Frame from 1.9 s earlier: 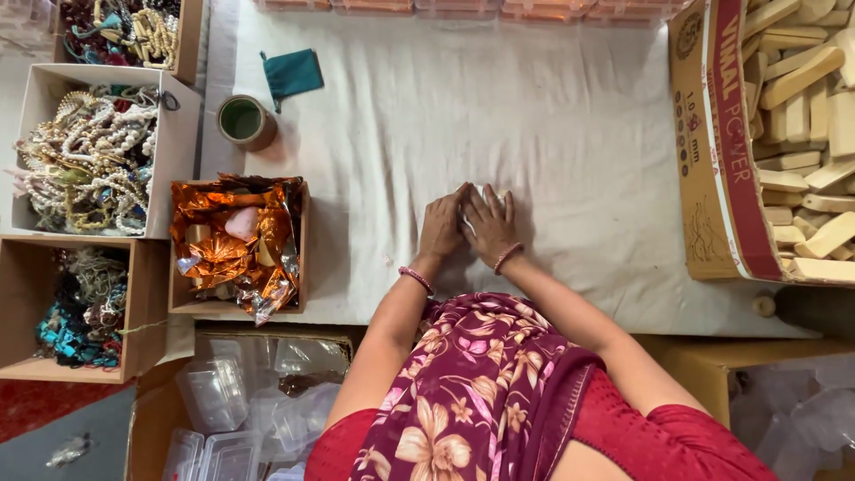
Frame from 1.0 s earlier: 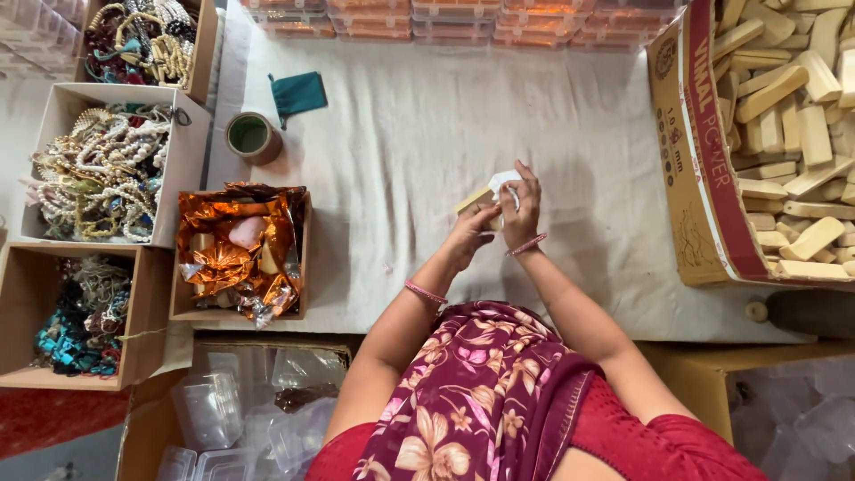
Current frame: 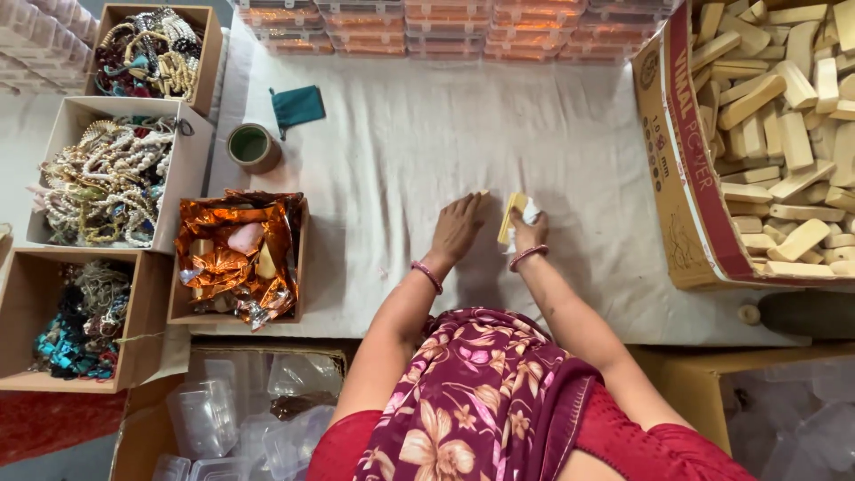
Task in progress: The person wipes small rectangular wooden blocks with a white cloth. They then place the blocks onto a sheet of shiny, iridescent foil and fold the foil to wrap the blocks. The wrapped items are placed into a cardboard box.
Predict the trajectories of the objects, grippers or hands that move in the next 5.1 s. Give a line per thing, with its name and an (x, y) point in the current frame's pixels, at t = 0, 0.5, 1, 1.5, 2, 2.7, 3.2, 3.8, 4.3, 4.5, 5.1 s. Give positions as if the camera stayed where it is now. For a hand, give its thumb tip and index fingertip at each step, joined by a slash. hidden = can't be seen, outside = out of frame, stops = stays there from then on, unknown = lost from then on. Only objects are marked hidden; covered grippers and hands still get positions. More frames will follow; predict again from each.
white cloth: (529, 214) (488, 173) (493, 158) (508, 182) (528, 228) (494, 180) (482, 183) (457, 214) (455, 197) (472, 176) (487, 183)
small rectangular wooden block: (480, 199) (481, 188) (483, 177) (498, 215) (454, 222) (488, 236) (483, 200) (472, 193) (462, 186) (469, 223) (469, 220)
small rectangular wooden block: (512, 218) (481, 221) stops
left hand: (485, 217)/(479, 190) (480, 196)/(487, 209) (481, 183)/(491, 170) (493, 204)/(499, 191) (452, 209)/(461, 212) (479, 211)/(498, 211) (480, 203)/(481, 193) (460, 239)/(440, 204) (449, 197)/(466, 186) (464, 196)/(474, 184) (474, 201)/(478, 186)
right hand: (515, 205)/(520, 210) (484, 188)/(488, 164) (495, 173)/(510, 153) (519, 163)/(516, 171) (498, 242)/(494, 217) (485, 176)/(498, 147) (498, 193)/(496, 184) (477, 230)/(462, 215) (452, 223)/(447, 197) (467, 203)/(468, 177) (502, 173)/(501, 160)

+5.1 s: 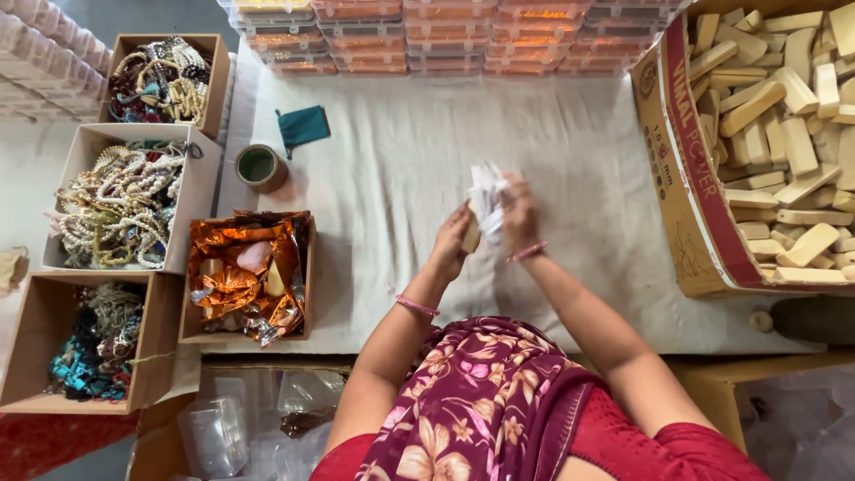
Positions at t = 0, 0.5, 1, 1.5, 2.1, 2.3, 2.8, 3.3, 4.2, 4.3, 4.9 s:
white cloth: (488, 198) (502, 200) (458, 220) (501, 225) (499, 240) (490, 240) (486, 212) (482, 223) (483, 211) (475, 214) (466, 209)
small rectangular wooden block: (472, 234) (489, 221) (485, 226) (480, 231) (464, 219) (466, 212) (461, 220) (457, 227) hidden hidden hidden
small rectangular wooden block: (486, 218) (486, 218) (486, 218) (486, 218) (486, 218) (486, 218) (488, 187) hidden hidden hidden hidden
left hand: (476, 215)/(480, 201) (492, 227)/(490, 208) (424, 207)/(456, 201) (452, 213)/(464, 196) (488, 220)/(478, 199) (463, 209)/(464, 196) (469, 217)/(487, 213) (460, 241)/(455, 207) (453, 248)/(439, 211) (450, 246)/(441, 211) (461, 254)/(445, 215)
right hand: (502, 188)/(501, 175) (514, 183)/(506, 192) (461, 248)/(460, 241) (518, 208)/(509, 210) (504, 212)/(504, 213) (477, 235)/(483, 228) (475, 241)/(464, 218) (478, 247)/(469, 215) (462, 246)/(461, 218) stops

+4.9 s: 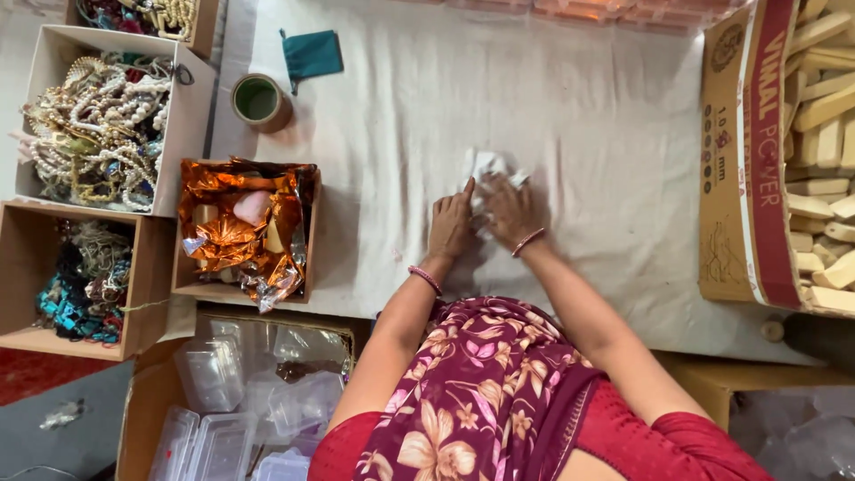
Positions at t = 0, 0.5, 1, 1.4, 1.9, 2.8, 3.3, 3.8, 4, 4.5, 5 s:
white cloth: (492, 174) (512, 172) (502, 186) (515, 172) (517, 171) (505, 181) (502, 170) (521, 169) (519, 166) (516, 177) (534, 152)
small rectangular wooden block: hidden (480, 204) (486, 219) (491, 211) (491, 207) (491, 198) (475, 207) (486, 206) (492, 200) (506, 184) (525, 165)
left hand: (478, 222)/(468, 178) (488, 225)/(469, 179) (485, 206)/(490, 218) (485, 198)/(485, 223) (484, 203)/(488, 219) (496, 227)/(482, 177) (471, 221)/(469, 179) (489, 224)/(478, 180) (502, 213)/(496, 180) (514, 199)/(514, 170) (519, 182)/(525, 151)
right hand: (476, 216)/(478, 186) (491, 208)/(497, 177) (483, 217)/(486, 189) (490, 203)/(498, 170) (485, 202)/(505, 175) (508, 178)/(512, 169) (479, 218)/(477, 189) (497, 203)/(504, 180) (506, 190)/(503, 176) (526, 145)/(525, 143) (529, 117)/(511, 130)

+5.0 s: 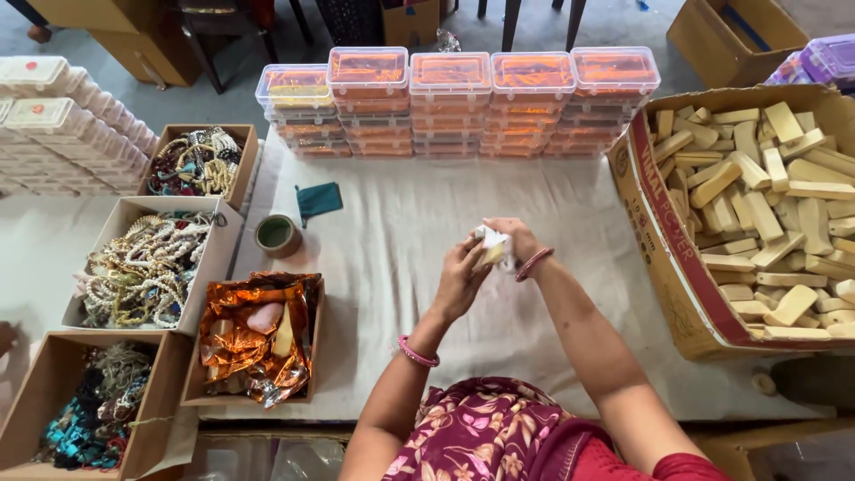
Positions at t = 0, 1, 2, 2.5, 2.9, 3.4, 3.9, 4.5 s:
white cloth: (496, 244) (479, 246) (486, 256) (479, 246) (495, 240) (496, 225) (486, 282) (490, 302)
small rectangular wooden block: (490, 254) (484, 227) (455, 257) (488, 271) (496, 254) (501, 257) (464, 257) (474, 275)
left hand: (489, 268)/(486, 241) (467, 248)/(486, 238) (470, 258)/(452, 241) (489, 265)/(494, 250) (503, 266)/(498, 244) (499, 261)/(497, 240) (458, 249)/(443, 232) (470, 305)/(471, 292)
right hand: (486, 220)/(476, 232) (460, 264)/(460, 241) (476, 247)/(481, 242) (486, 234)/(480, 230) (512, 218)/(475, 226) (521, 217)/(498, 209) (472, 288)/(475, 262) (479, 328)/(473, 299)

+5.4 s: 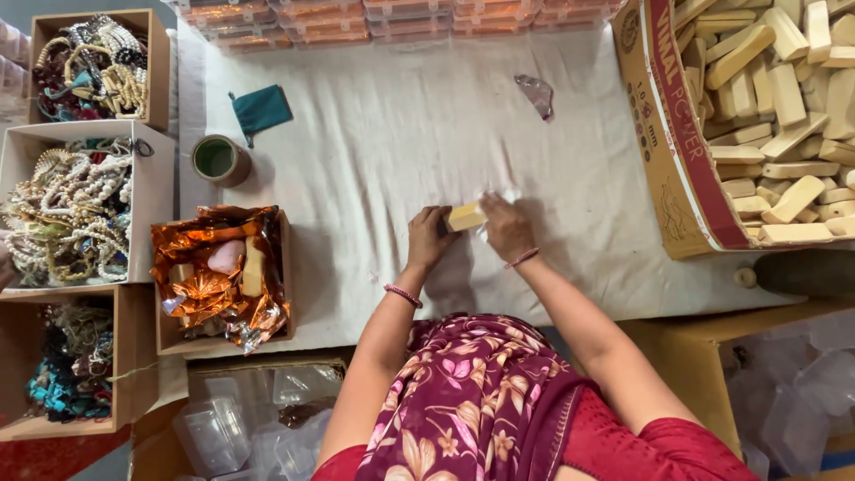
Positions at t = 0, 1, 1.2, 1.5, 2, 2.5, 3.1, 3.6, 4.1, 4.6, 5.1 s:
white cloth: (497, 208) (474, 206) (467, 204) (471, 199) (450, 220) (464, 224) (467, 202) (462, 193) (455, 198) (479, 177) (460, 192)
small rectangular wooden block: (466, 214) (455, 220) (451, 222) (450, 222) (469, 198) (473, 201) hidden hidden hidden (452, 220) (454, 208)
left hand: (459, 236)/(448, 208) (449, 201)/(459, 207) (445, 204)/(456, 209) stops
right hand: (491, 219)/(481, 200) (469, 222)/(460, 202) (465, 227)/(450, 211) (472, 223)/(452, 204) (447, 225)/(436, 212) (472, 233)/(450, 221) (456, 224)/(454, 191) (458, 211)/(461, 175) (449, 218)/(443, 207) (453, 206)/(451, 191) (456, 220)/(447, 206)

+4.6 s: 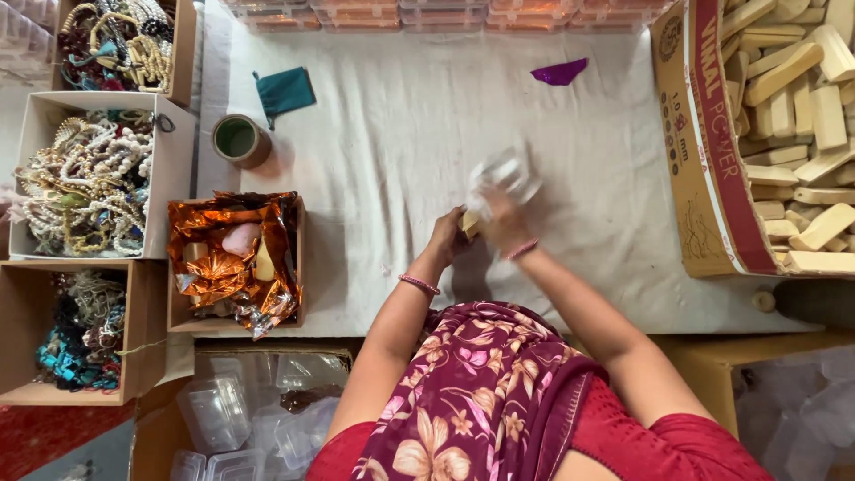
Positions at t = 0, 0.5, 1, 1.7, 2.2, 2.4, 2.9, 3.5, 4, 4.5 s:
white cloth: (504, 182) (482, 195) (505, 183) (493, 186) (482, 195) (489, 193) (505, 182) (485, 198) (479, 188) (489, 188)
small rectangular wooden block: (470, 222) (474, 210) (479, 197) (467, 199) (465, 195) (469, 195) (473, 196) (464, 206) (456, 204) (486, 197)
small rectangular wooden block: hidden hidden (482, 207) (471, 215) (465, 216) (471, 214) (478, 212) (468, 222) hidden hidden
left hand: (464, 206)/(476, 216) (462, 209)/(475, 213) (477, 219)/(466, 180) (474, 228)/(446, 184) (473, 227)/(449, 184) (475, 230)/(450, 185) (478, 229)/(449, 182) (475, 233)/(443, 182) (473, 227)/(443, 183) (457, 226)/(450, 187)
right hand: (474, 208)/(474, 193) (476, 223)/(467, 208) (512, 202)/(507, 188) (487, 211)/(481, 202) (477, 216)/(471, 209) (490, 207)/(480, 205) (502, 207)/(490, 196) (497, 206)/(489, 195) (492, 204)/(479, 190) (470, 224)/(462, 211)

